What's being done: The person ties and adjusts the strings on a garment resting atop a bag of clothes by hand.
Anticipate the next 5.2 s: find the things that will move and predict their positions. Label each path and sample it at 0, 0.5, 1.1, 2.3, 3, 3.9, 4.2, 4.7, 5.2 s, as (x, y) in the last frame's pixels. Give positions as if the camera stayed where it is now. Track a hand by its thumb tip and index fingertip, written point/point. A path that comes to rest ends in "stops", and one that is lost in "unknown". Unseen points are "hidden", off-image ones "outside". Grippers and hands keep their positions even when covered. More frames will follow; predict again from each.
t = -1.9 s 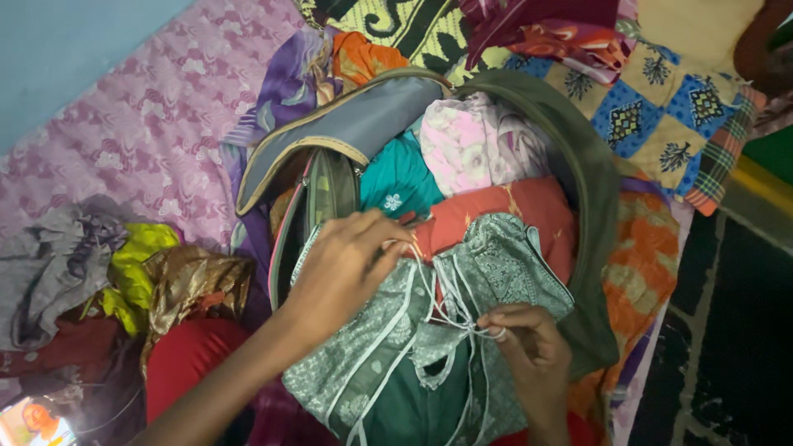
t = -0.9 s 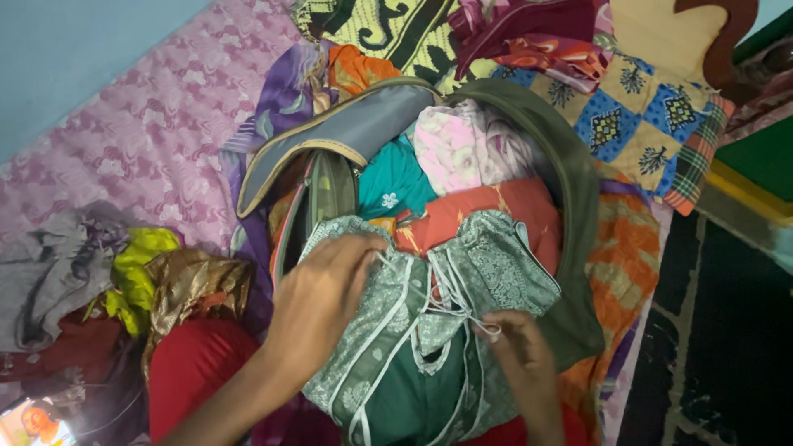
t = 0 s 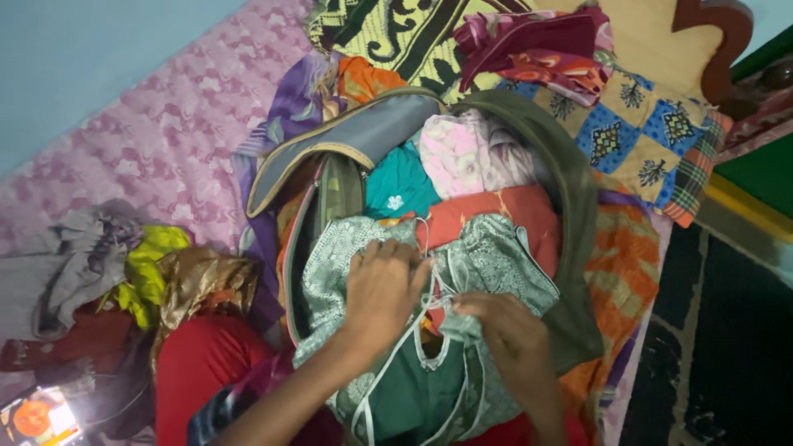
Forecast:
left hand: (426, 265)/(414, 261) (436, 255)/(416, 240) (465, 275)/(469, 261) (405, 264)/(413, 257) (389, 219)/(400, 204) (427, 270)/(442, 251) (455, 267)/(472, 252) (457, 266)/(472, 252) (488, 272)/(505, 256)
right hand: (478, 326)/(461, 312) (476, 285)/(471, 268) (467, 291)/(473, 285) (454, 304)/(465, 283) (479, 328)/(501, 287) (447, 311)/(455, 302) (441, 318)/(448, 301) (451, 314)/(455, 305) (451, 326)/(448, 315)

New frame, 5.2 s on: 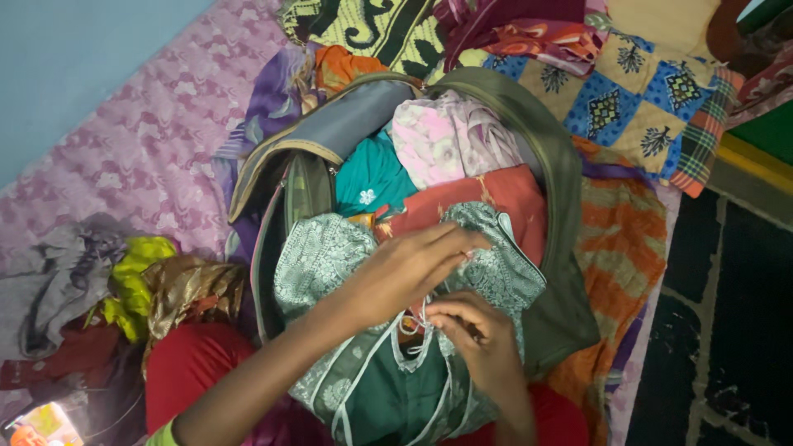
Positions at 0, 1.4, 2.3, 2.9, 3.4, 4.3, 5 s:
left hand: (465, 263)/(482, 244) (417, 316)/(417, 293) (428, 301)/(434, 284) (420, 311)/(414, 301) (426, 310)/(423, 295) (426, 318)/(428, 302) (425, 317)/(416, 307)
right hand: (437, 319)/(433, 308) (431, 311)/(437, 290) (439, 298)/(444, 284) (436, 304)/(433, 294) (429, 316)/(429, 308) (432, 318)/(454, 302) (431, 314)/(430, 293)

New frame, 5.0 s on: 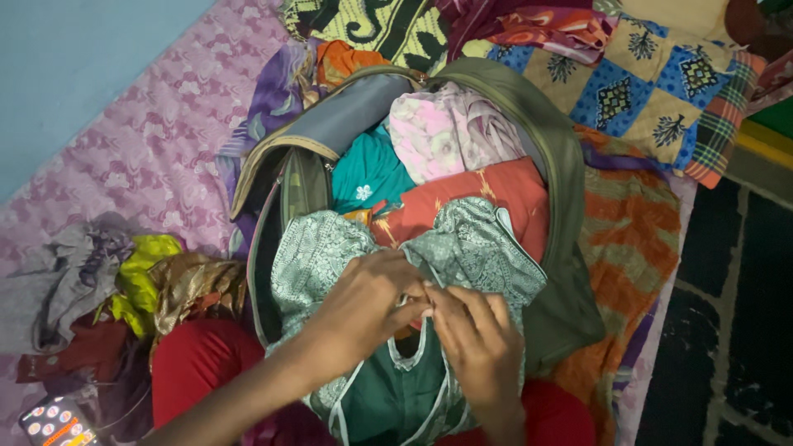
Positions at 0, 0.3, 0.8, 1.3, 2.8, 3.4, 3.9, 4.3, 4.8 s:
left hand: (427, 309)/(419, 300) (432, 313)/(429, 295) (430, 308)/(431, 294) (428, 302)/(431, 293) (427, 304)/(431, 320) (413, 327)/(411, 303) (419, 324)/(416, 305) (428, 324)/(420, 301) (429, 314)/(425, 307)
right hand: (434, 306)/(432, 285) (441, 307)/(444, 294) (443, 316)/(450, 307) (445, 303)/(466, 294) (437, 310)/(440, 304) (438, 326)/(447, 309) (436, 327)/(460, 295) (439, 318)/(473, 290) (440, 325)/(458, 301)

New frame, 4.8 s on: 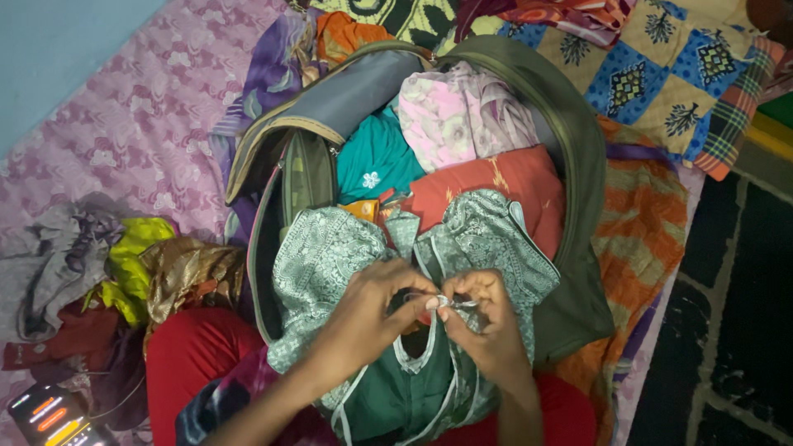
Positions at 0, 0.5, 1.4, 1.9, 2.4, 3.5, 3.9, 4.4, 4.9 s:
green patterned blouse with tie strings: (414, 317) (415, 318) (415, 319) (412, 318) (411, 316) (408, 319) (394, 330) (397, 340) (393, 344)
left hand: (432, 304)/(427, 297) (431, 306)/(426, 297) (431, 286)/(429, 278) (419, 265)/(414, 263) (360, 284)/(350, 245) (331, 322)/(324, 301) (391, 329)/(382, 303) (389, 316)/(388, 296) (390, 304)/(386, 289)
right hand: (441, 314)/(460, 290) (449, 316)/(441, 302) (483, 309)/(478, 305) (468, 322)/(469, 319) (501, 319)/(494, 293) (624, 337)/(626, 309) (447, 317)/(465, 298) (516, 303)/(535, 305) (759, 415)/outside

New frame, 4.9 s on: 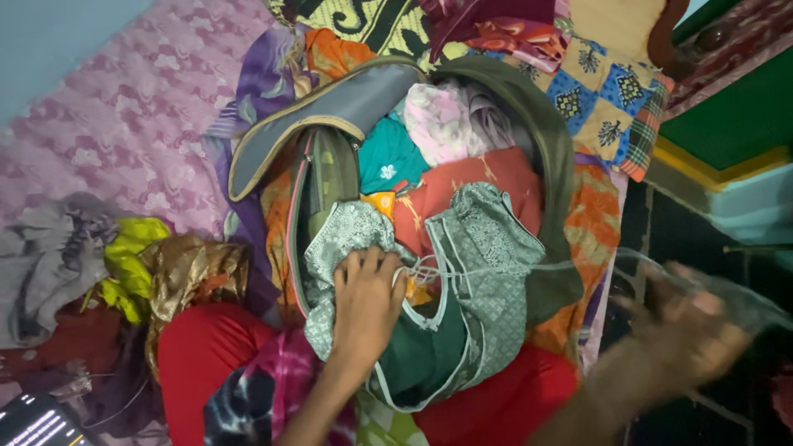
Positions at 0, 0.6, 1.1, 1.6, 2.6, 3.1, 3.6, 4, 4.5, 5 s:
green patterned blouse with tie strings: (425, 295) (432, 284) (431, 286) (428, 287) (430, 283) stops
left hand: (403, 275)/(398, 263) (422, 283)/(427, 269) (411, 269)/(409, 261) (383, 263)/(381, 254) (401, 270)/(405, 260) (392, 257)/(394, 255) (388, 261)/(394, 254) (412, 273)/(402, 268) (361, 245)/(366, 232) (313, 223)/(294, 209)
right hand: (692, 296)/(711, 287) (469, 281)/(460, 279) (565, 266)/(541, 287) (754, 319)/(718, 316) (442, 263)/(449, 224) (475, 256)/(478, 254) (564, 226)/(553, 223) (497, 233)/(501, 212) (454, 256)/(478, 214) (603, 182)/(601, 160)

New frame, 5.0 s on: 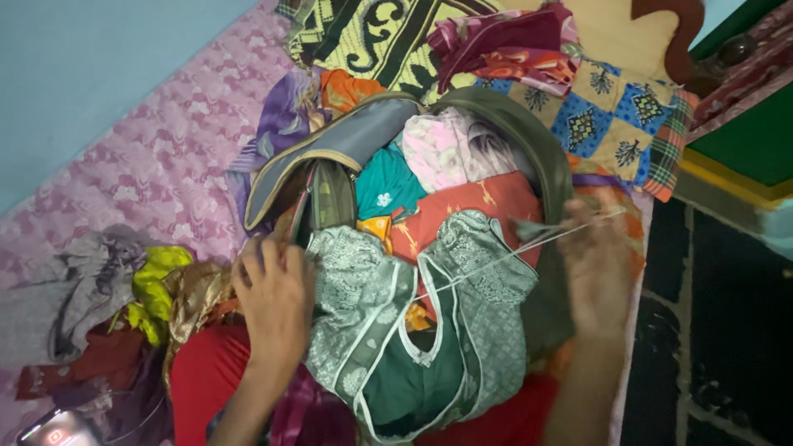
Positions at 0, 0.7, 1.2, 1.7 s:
green patterned blouse with tie strings: (419, 325) (430, 323) (427, 325) (396, 324)
left hand: (310, 264)/(291, 251) (345, 287)/(300, 243) (336, 265)/(312, 244) (265, 221)/(241, 217)
right hand: (601, 222)/(602, 198) (562, 91)/(556, 71) (491, 95)/(479, 63) (505, 347)/(545, 323)

